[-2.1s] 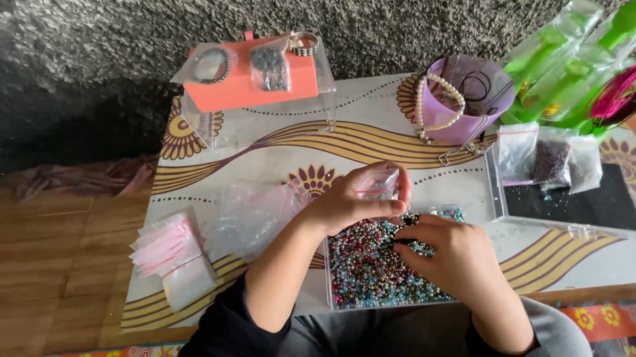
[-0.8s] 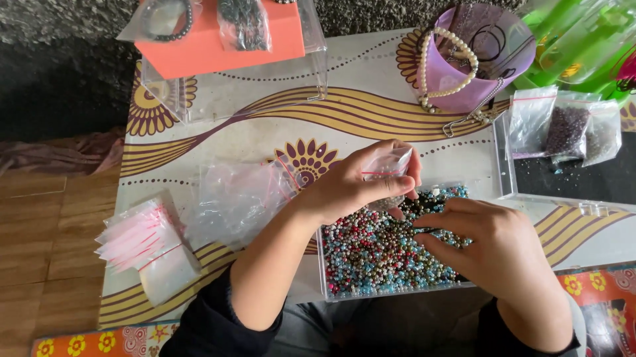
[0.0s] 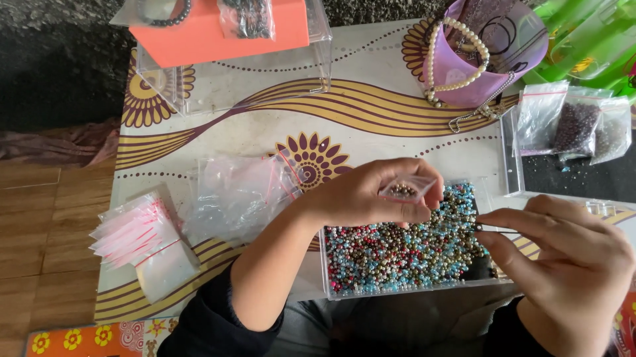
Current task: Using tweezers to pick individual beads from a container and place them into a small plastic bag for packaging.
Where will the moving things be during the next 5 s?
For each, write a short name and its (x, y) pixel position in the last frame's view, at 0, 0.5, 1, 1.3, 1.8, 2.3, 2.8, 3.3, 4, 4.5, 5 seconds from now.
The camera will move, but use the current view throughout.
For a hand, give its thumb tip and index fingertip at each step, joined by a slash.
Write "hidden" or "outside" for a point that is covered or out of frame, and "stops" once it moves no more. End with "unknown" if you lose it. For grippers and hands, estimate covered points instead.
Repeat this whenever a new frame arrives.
small clear zip bag of gold beads: (404, 189) (417, 206) (408, 175) (410, 176) (415, 241) (417, 210) (401, 160) (401, 155) (418, 205) (413, 183) (413, 186)
metal tweezers: (495, 229) (496, 239) (418, 250) (422, 249) (468, 240) (510, 223) (445, 201) (439, 199) (500, 220) (424, 260) (421, 264)
left hand: (424, 220)/(432, 202) (418, 248)/(446, 206) (408, 215)/(438, 160) (406, 215)/(439, 159) (395, 281)/(442, 241) (410, 249)/(443, 209) (396, 200)/(426, 141) (400, 194)/(417, 135) (410, 242)/(441, 192) (406, 221)/(431, 166) (406, 225)/(434, 171)
right hand: (477, 248)/(495, 220) (476, 258)/(492, 229) (421, 259)/(413, 250) (425, 257)/(419, 248) (465, 256)/(477, 233) (498, 234)/(505, 211) (442, 208)/(442, 196) (443, 204)/(436, 195) (486, 239)/(497, 206) (428, 267)/(421, 253) (424, 270)/(416, 259)

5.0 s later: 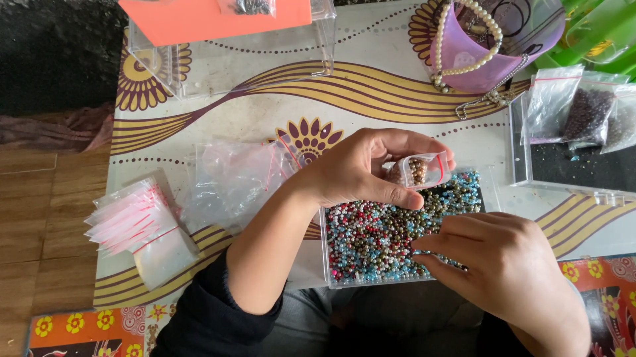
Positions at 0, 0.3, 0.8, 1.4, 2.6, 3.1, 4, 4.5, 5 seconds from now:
small clear zip bag of gold beads: (419, 171) (421, 202) (423, 199) (426, 164) (428, 175) (435, 187) (429, 183) (434, 194) (434, 188)
metal tweezers: (425, 252) (504, 238) (540, 193) (493, 193) (482, 206) (516, 220) (479, 204) (509, 225) (511, 217)
left hand: (412, 212)/(443, 155) (411, 241)/(450, 192) (409, 236)/(449, 193) (421, 202)/(451, 148) (421, 214)/(453, 164) (429, 226)/(458, 177) (422, 222)/(455, 174) (424, 230)/(455, 184) (425, 224)/(459, 180)
right hand: (428, 258)/(421, 246) (491, 245)/(507, 230) (546, 209)/(553, 183) (499, 198)/(496, 189) (483, 211)/(478, 206) (507, 232)/(518, 208) (480, 212)/(474, 203) (512, 239)/(521, 216) (518, 228)/(509, 215)

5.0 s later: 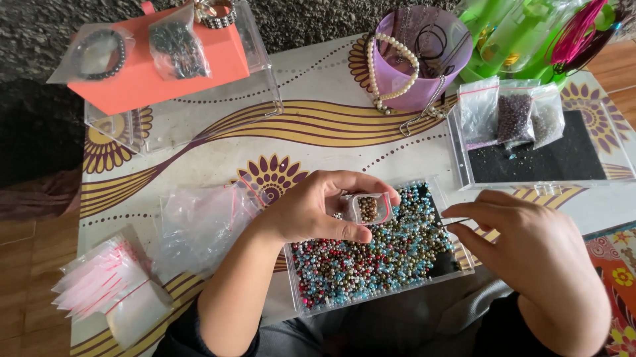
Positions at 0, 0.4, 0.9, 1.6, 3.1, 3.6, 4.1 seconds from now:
small clear zip bag of gold beads: (369, 208) (369, 207) (368, 206) (368, 208) (382, 223) (381, 220) (376, 217)
metal tweezers: (452, 222) (396, 224) (463, 241) (461, 238) (459, 225) (468, 210) (469, 219)
left hand: (365, 243)/(389, 198) (366, 243)/(387, 197) (366, 240)/(388, 197) (368, 243)/(389, 200) (376, 257)/(401, 214) (375, 253)/(400, 209) (372, 251)/(399, 208)
right hand: (459, 232)/(451, 220) (411, 232)/(402, 221) (474, 250)/(464, 244) (470, 251)/(462, 242) (466, 236)/(458, 228) (491, 230)/(488, 212) (474, 237)/(478, 219)

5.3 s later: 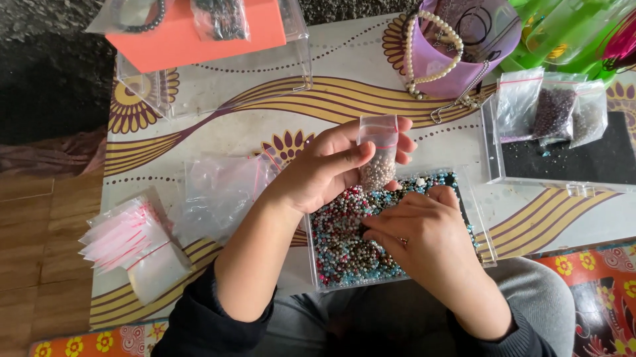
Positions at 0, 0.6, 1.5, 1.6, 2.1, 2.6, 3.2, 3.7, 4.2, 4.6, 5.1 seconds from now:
small clear zip bag of gold beads: (378, 154) (378, 156) (379, 158) (382, 160) (400, 197) (397, 173) (397, 177) (397, 177) (397, 178) (398, 185) (397, 183)
metal tweezers: (366, 228) (393, 244) (389, 252) (405, 253) (480, 225) (398, 250) (393, 253) (393, 255) (396, 256) (432, 247) (410, 254)
left hand: (373, 149)/(405, 128) (375, 157)/(406, 130) (375, 164)/(407, 134) (381, 174)/(411, 137) (390, 227)/(425, 188) (389, 202)/(417, 162) (389, 205)/(420, 167) (390, 204)/(420, 166) (391, 205)/(420, 167) (389, 216)/(421, 175) (391, 215)/(421, 172)
right hand: (369, 236)/(367, 226) (398, 253)/(390, 240) (384, 257)/(385, 250) (404, 263)/(405, 248) (473, 239)/(493, 215) (397, 255)/(395, 246) (394, 258)/(389, 252) (395, 258)/(390, 253) (398, 262)/(392, 254) (442, 259)/(451, 240) (412, 262)/(410, 249)

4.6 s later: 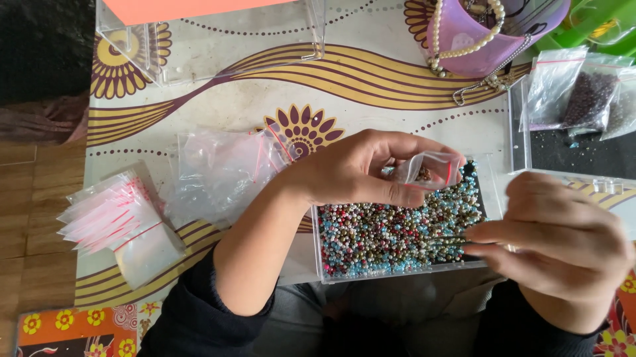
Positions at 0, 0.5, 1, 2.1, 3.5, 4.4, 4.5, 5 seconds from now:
small clear zip bag of gold beads: (429, 171) (428, 168) (427, 170) (426, 204) (417, 141) (427, 198) (424, 209) (417, 156)
metal tweezers: (457, 240) (431, 247) (404, 245) (510, 213) (415, 253) (510, 233) (513, 222) (420, 256)
left hand: (420, 207)/(455, 160) (420, 205)/(456, 157) (419, 205)/(454, 160) (411, 241)/(461, 199) (414, 183)/(446, 126) (406, 236)/(456, 195) (403, 249)/(453, 204) (408, 175)/(454, 144)
right hand: (467, 254)/(481, 234) (432, 255)/(432, 242) (405, 248)/(401, 240) (485, 217)/(507, 207) (411, 260)/(407, 249) (497, 236)/(516, 223) (492, 222)/(517, 209) (423, 264)/(418, 252)

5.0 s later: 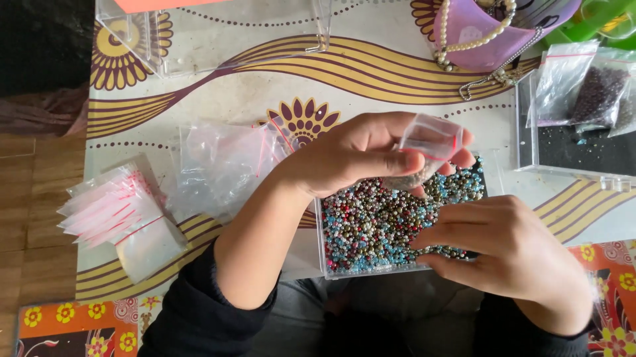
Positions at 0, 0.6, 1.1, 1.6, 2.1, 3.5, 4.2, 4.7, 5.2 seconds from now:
small clear zip bag of gold beads: (425, 149) (417, 132) (427, 142) (433, 198) (429, 153) (431, 149) (430, 151) (429, 154) (431, 189)
metal tweezers: (425, 251) (421, 250) (411, 252) (492, 238) (497, 210) (437, 241) (439, 240) (456, 248) (535, 212)
left hand: (417, 169)/(463, 137) (413, 148)/(453, 110) (424, 171)/(466, 132) (417, 234)/(466, 195) (424, 189)/(458, 147) (427, 185)/(459, 142) (426, 188)/(461, 143) (424, 192)/(459, 144) (416, 230)/(458, 185)
right hand: (428, 259)/(423, 247) (424, 254)/(414, 248) (411, 256)/(406, 250) (489, 247)/(505, 230) (493, 221)/(489, 203) (444, 247)/(434, 237) (446, 247)/(435, 237) (460, 258)/(451, 246) (507, 220)/(534, 200)

